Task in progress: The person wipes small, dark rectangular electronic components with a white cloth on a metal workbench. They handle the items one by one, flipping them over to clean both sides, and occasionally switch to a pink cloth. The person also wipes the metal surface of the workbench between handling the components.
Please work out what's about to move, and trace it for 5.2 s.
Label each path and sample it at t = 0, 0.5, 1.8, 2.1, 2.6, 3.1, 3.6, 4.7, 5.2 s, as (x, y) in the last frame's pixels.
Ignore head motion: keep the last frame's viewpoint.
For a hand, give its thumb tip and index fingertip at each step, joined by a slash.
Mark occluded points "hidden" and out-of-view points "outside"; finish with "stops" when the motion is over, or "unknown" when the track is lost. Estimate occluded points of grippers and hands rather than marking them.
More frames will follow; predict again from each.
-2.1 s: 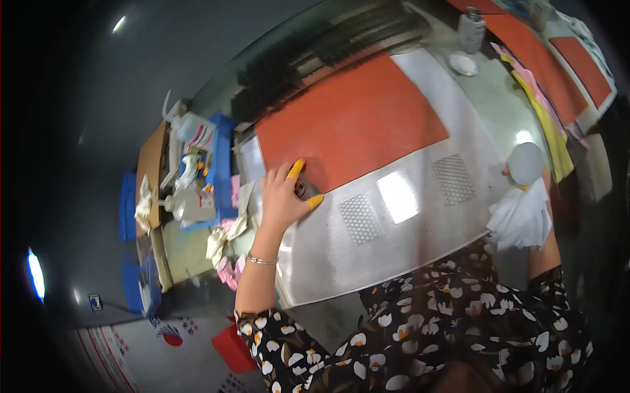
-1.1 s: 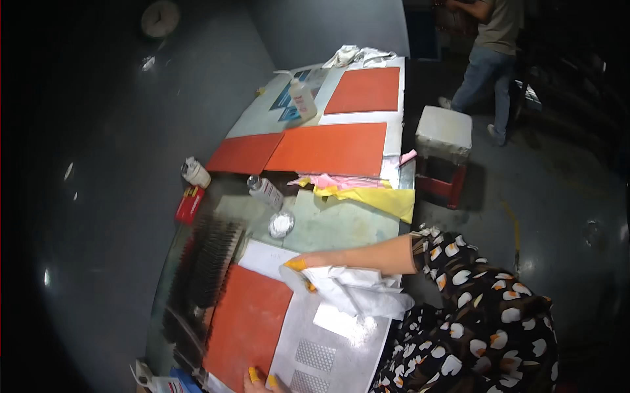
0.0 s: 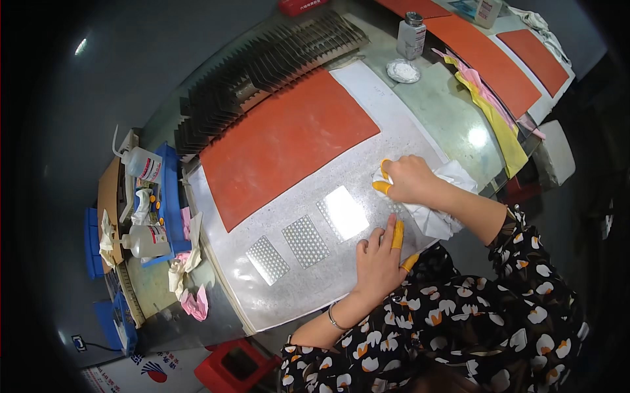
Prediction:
white wiping cloth: (435, 204) (447, 224) (406, 239) (413, 259) (361, 244) (385, 267) (317, 251) (479, 230) (479, 229)
small dark rectangular plate: (394, 203) (394, 203) (394, 203) (394, 203) (394, 203) (394, 203) (394, 203) (395, 189) (399, 180)
left hand: (409, 258)/(396, 229) (393, 268)/(384, 240) (356, 284)/(342, 260) (329, 289)/(314, 270) (333, 290)/(320, 272) (296, 296)/(280, 281) (298, 299)/(285, 289) (406, 210)/(382, 164) (411, 208)/(386, 152)
right hand: (380, 185)/(391, 175) (390, 207)/(405, 197) (345, 230)/(358, 217) (359, 259)/(369, 244) (302, 231)/(309, 220) (330, 275)/(337, 260) (261, 245)/(264, 237) (465, 185)/(463, 188) (467, 187)/(467, 190)

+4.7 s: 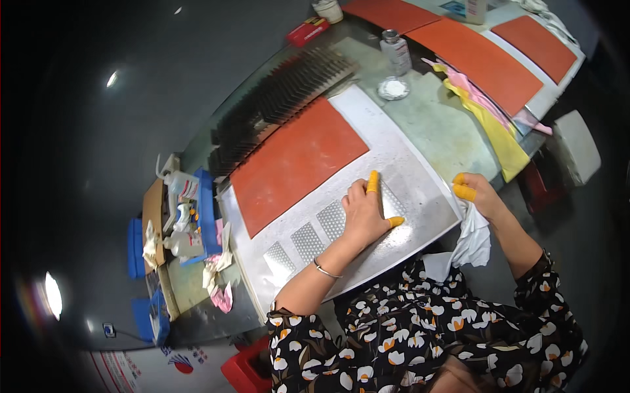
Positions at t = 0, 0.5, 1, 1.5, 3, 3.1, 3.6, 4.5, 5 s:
white wiping cloth: (471, 238) (470, 236) (468, 238) (470, 235) (469, 238) (470, 237) (461, 202) (437, 215) (415, 236)
small dark rectangular plate: (332, 220) (332, 220) (351, 229) (343, 220) stops
left hand: (399, 220)/(374, 179) (399, 218)/(371, 169) (358, 246)/(341, 205) (341, 260)/(313, 211) (293, 279)/(269, 247) (291, 278)/(261, 246) (301, 274)/(282, 256) (402, 257)/(393, 233) (366, 272)/(354, 252)
right hand: (453, 193)/(454, 196) (454, 195)/(456, 197) (459, 196)/(459, 196) (458, 199)/(460, 200) (465, 185)/(465, 189) (465, 184)/(464, 188) (429, 179)/(437, 170) (385, 207)/(393, 197) (365, 221)/(372, 207)

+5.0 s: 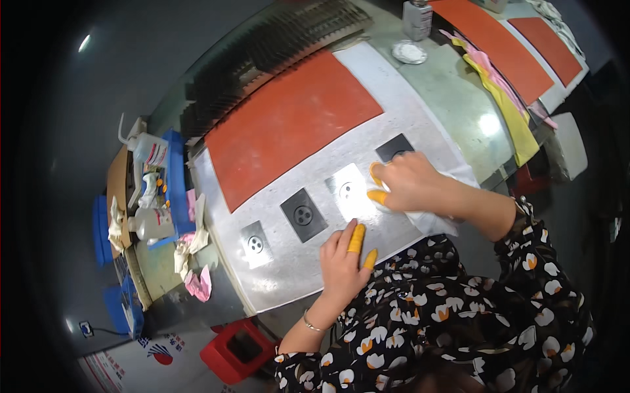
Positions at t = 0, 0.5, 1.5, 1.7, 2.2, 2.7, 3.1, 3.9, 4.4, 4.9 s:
white wiping cloth: (433, 214) (412, 221) (382, 249) (381, 256) (324, 241) (365, 261) (371, 268) stops
small dark rectangular plate: (255, 245) (255, 245) (255, 245) (267, 248) (273, 247) stops
left hand: (372, 253)/(361, 230) (373, 258)/(365, 237) (283, 264)/(249, 231) (278, 263)/(248, 230) (298, 289)/(285, 273) (270, 283)/(255, 268) (254, 278)/(236, 265) (254, 276)/(233, 263) (250, 277)/(234, 263) (249, 275)/(233, 261)
right hand: (376, 195)/(384, 178) (346, 207)/(358, 194) (325, 253)/(336, 238) (329, 261)/(336, 245) (265, 227)/(271, 217) (320, 292)/(324, 277) (361, 280)/(364, 265) (354, 276)/(359, 263) (358, 279)/(362, 263) (355, 281)/(359, 266)

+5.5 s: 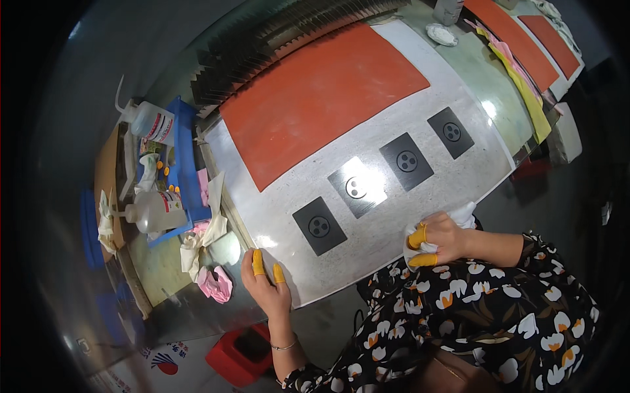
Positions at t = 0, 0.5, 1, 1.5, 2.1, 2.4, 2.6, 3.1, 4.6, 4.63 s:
white wiping cloth: (433, 241) (444, 232) (465, 216) (485, 203) (501, 183) (502, 183) (501, 183) (513, 158) stops
left hand: (274, 268)/(258, 252) (269, 268)/(255, 254) (264, 271)/(252, 256) (259, 272)/(249, 257) (262, 274)/(249, 259) (262, 275)/(250, 260) (261, 275)/(250, 261) (361, 227)/(346, 209) (409, 203)/(386, 144) (409, 204)/(386, 144)
right hand: (411, 262)/(417, 245) (423, 253)/(432, 233) (448, 237)/(457, 218) (475, 217)/(479, 199) (494, 193)/(494, 183) (496, 193)/(495, 183) (494, 192)/(495, 182) (488, 144)/(489, 137) (482, 120)/(484, 118) (484, 124)/(486, 121)

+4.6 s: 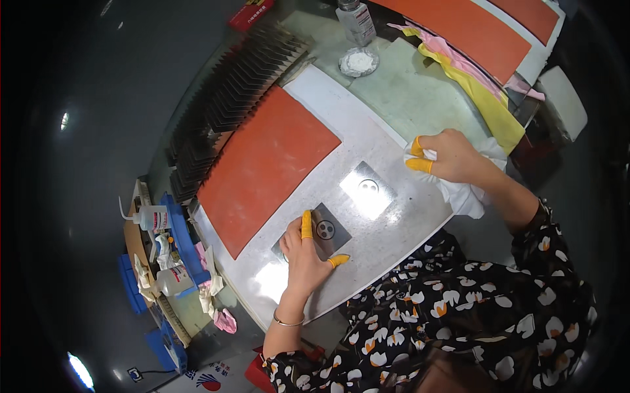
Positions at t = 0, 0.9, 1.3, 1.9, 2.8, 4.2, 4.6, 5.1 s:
white wiping cloth: (461, 189) (458, 193) (460, 193) (458, 187) (458, 190) (482, 174) (476, 172) (474, 176)
small dark rectangular plate: (273, 280) (273, 280) (273, 280) (281, 285) (214, 124) hidden hidden hidden
small dark rectangular plate: (326, 230) (221, 124) hidden hidden hidden hidden hidden hidden
left hand: (344, 258)/(309, 214) (227, 142)/(202, 112) (217, 142)/(185, 110) (297, 303)/(259, 271) (219, 141)/(202, 109) (227, 228)/(219, 220) stops
right hand: (412, 165)/(421, 156) (436, 155)/(443, 154) (444, 151)/(447, 149) (439, 144)/(442, 142) (445, 151)/(448, 149) (471, 124)/(467, 118) (463, 121)/(460, 119) (459, 123)/(457, 122)

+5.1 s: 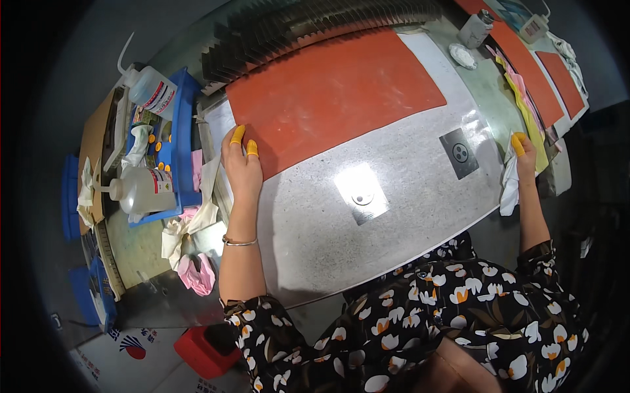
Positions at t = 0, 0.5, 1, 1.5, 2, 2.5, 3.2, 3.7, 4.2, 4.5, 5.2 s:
small dark rectangular plate: (362, 195) (362, 195) (362, 195) (362, 195) (362, 195) (362, 195) (362, 197) (359, 210) (284, 43) (301, 27) hidden
left hand: (248, 144)/(242, 129) (243, 145)/(239, 129) (232, 148)/(226, 135) (232, 150)/(226, 136) (231, 153)/(226, 138) (226, 155)/(222, 141) (357, 245)/(319, 179) (355, 240)/(328, 197) (279, 72)/(255, 30) (299, 48)/(285, 18) (449, 184)/(436, 129)
right hand: (513, 139)/(510, 138) (505, 142)/(503, 141) (499, 147)/(498, 148) (498, 155)/(499, 152) (498, 162)/(500, 157) (501, 164)/(504, 159) (499, 158)/(500, 154) (496, 155)/(496, 152) (498, 153)/(498, 157) (501, 156)/(501, 159) (497, 155)/(496, 152)

